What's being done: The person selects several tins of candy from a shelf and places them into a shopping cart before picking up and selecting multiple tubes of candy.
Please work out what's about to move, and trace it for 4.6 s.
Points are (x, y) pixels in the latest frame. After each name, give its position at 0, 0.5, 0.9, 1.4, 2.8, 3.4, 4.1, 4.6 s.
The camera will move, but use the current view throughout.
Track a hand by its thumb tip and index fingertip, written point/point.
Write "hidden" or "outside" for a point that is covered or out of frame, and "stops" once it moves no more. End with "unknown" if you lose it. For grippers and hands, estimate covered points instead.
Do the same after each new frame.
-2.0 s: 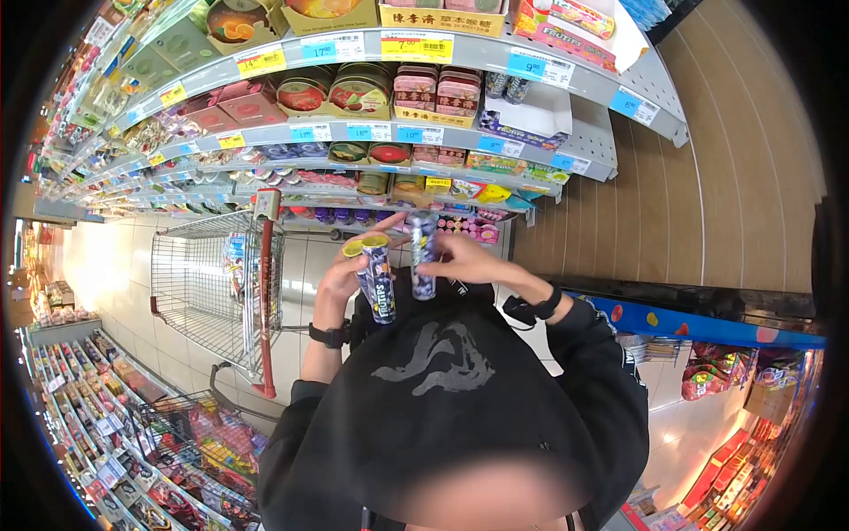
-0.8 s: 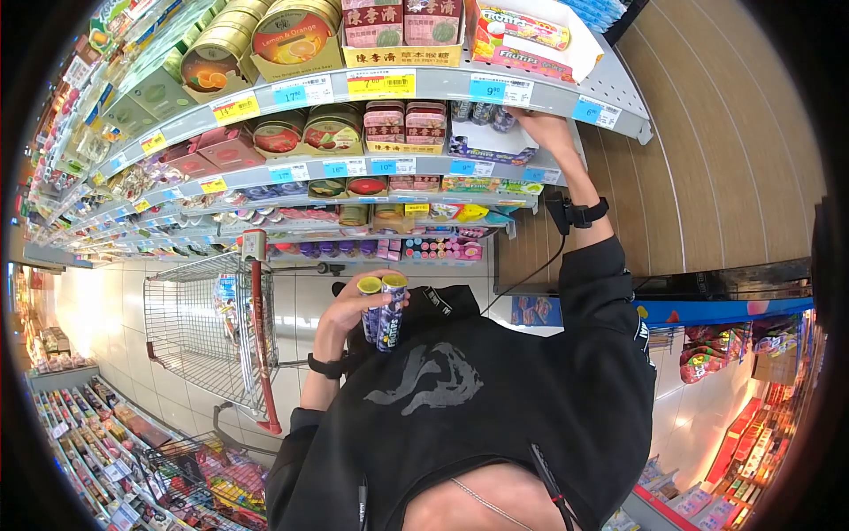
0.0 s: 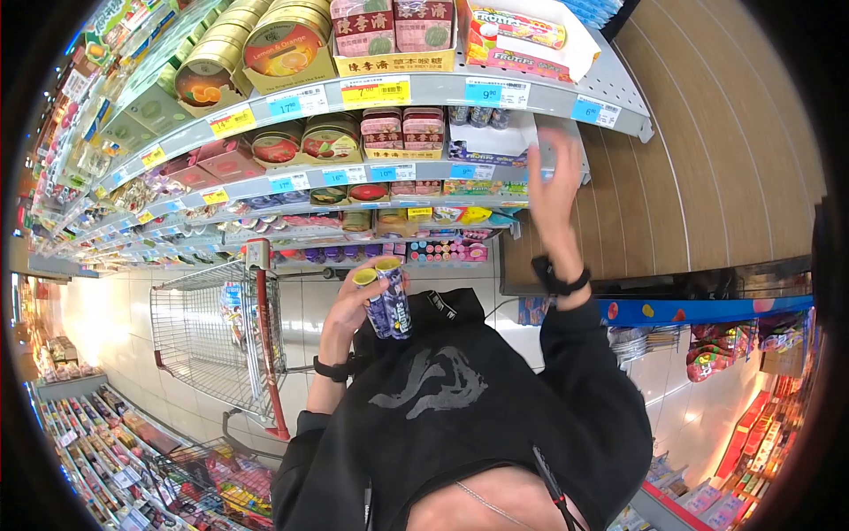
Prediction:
purple Frutips candy tube with yellow cap: (500, 118) (500, 118) (505, 119) (531, 123) (534, 178) (516, 138) (507, 122) (504, 119)
purple Frutips candy tube with yellow cap: (395, 299) (414, 286) (408, 308) stops
purple Frutips candy tube with yellow cap: (374, 304) (391, 291) (387, 313) stops
left hand: (391, 282)/(399, 262) (408, 259)/(410, 241) (407, 287)/(411, 268) (411, 293)/(415, 275) stops
right hand: (534, 147)/(545, 134) (463, 227)/(466, 219) (513, 106)/(519, 92) (521, 131)/(534, 113) (523, 205)/(517, 161) (510, 151)/(510, 122) (507, 112)/(512, 94) (507, 105)/(517, 82)

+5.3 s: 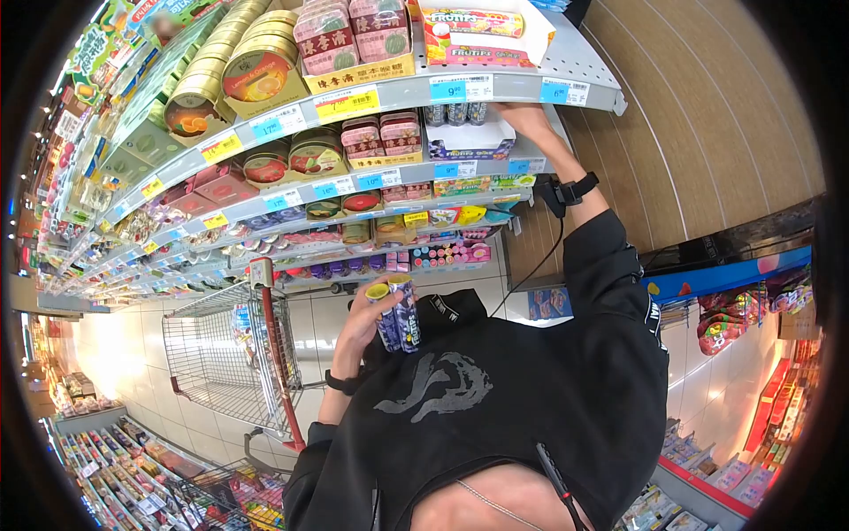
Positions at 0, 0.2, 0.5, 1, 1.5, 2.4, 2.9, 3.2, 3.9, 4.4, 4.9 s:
purple Frutips candy tube with yellow cap: (406, 315) (407, 315) (409, 316) (406, 279) (462, 213) (412, 239) (426, 233) (462, 184) (464, 200) (501, 145) (489, 127)
purple Frutips candy tube with yellow cap: (385, 319) (386, 319) (388, 320) (385, 292) (403, 281) (391, 280) (397, 262) (391, 278) (392, 292) (392, 302) (392, 309)
left hand: (401, 295)/(405, 277) (402, 294)/(407, 276) (402, 292)/(407, 276) (387, 252)/(389, 237) (398, 233)/(408, 219) (382, 229)/(398, 216) (425, 243)/(413, 214) (413, 248)/(409, 229) (414, 266)/(409, 246) (414, 275)/(411, 258) (413, 282)/(410, 271)
right hand: (482, 99)/(489, 77) (483, 97)/(489, 75) (484, 96)/(491, 76) (446, 244)/(450, 225) (453, 228)/(453, 200) (435, 250)/(402, 247) (437, 259)/(432, 216) (459, 205)/(465, 166) (476, 185)/(448, 171) (485, 163)/(483, 125) (481, 135)/(490, 107)

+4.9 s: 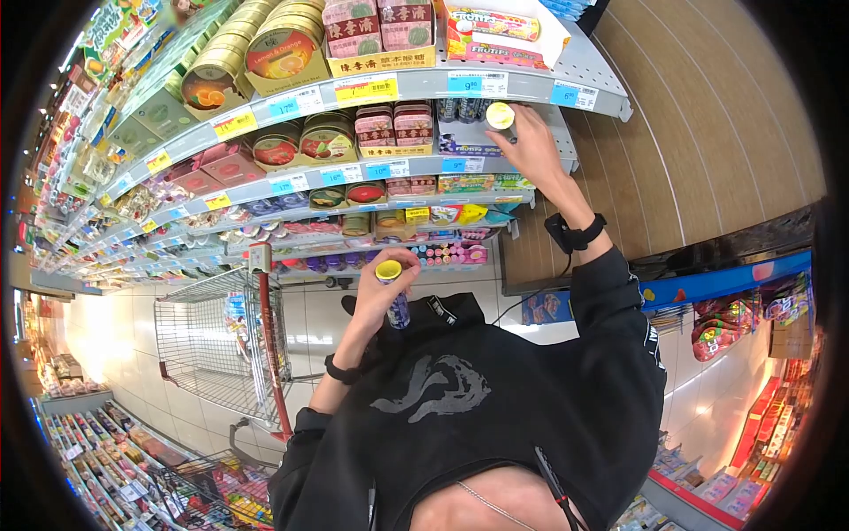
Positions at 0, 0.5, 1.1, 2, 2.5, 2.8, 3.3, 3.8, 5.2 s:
purple Frutips candy tube with yellow cap: (501, 123) (502, 119) (504, 118) (451, 118) stops
purple Frutips candy tube with yellow cap: (395, 296) (391, 298) (390, 296) (391, 298) (395, 286) (405, 243) (452, 236) (435, 202) (486, 121)
left hand: (418, 270)/(415, 259) (413, 272)/(411, 262) (412, 270)/(411, 261) (413, 271)/(411, 264) (415, 260)/(414, 251) (410, 198)/(417, 187) (422, 194)/(429, 179) (397, 183)/(417, 181) (397, 236)/(406, 231)
right hand: (492, 131)/(502, 105) (498, 112)/(511, 94) (502, 105)/(509, 83) (451, 103)/(462, 82) (466, 111)/(478, 98) (427, 232)/(425, 211) (443, 212)/(440, 200) (460, 202)/(440, 182) (482, 108)/(491, 88)

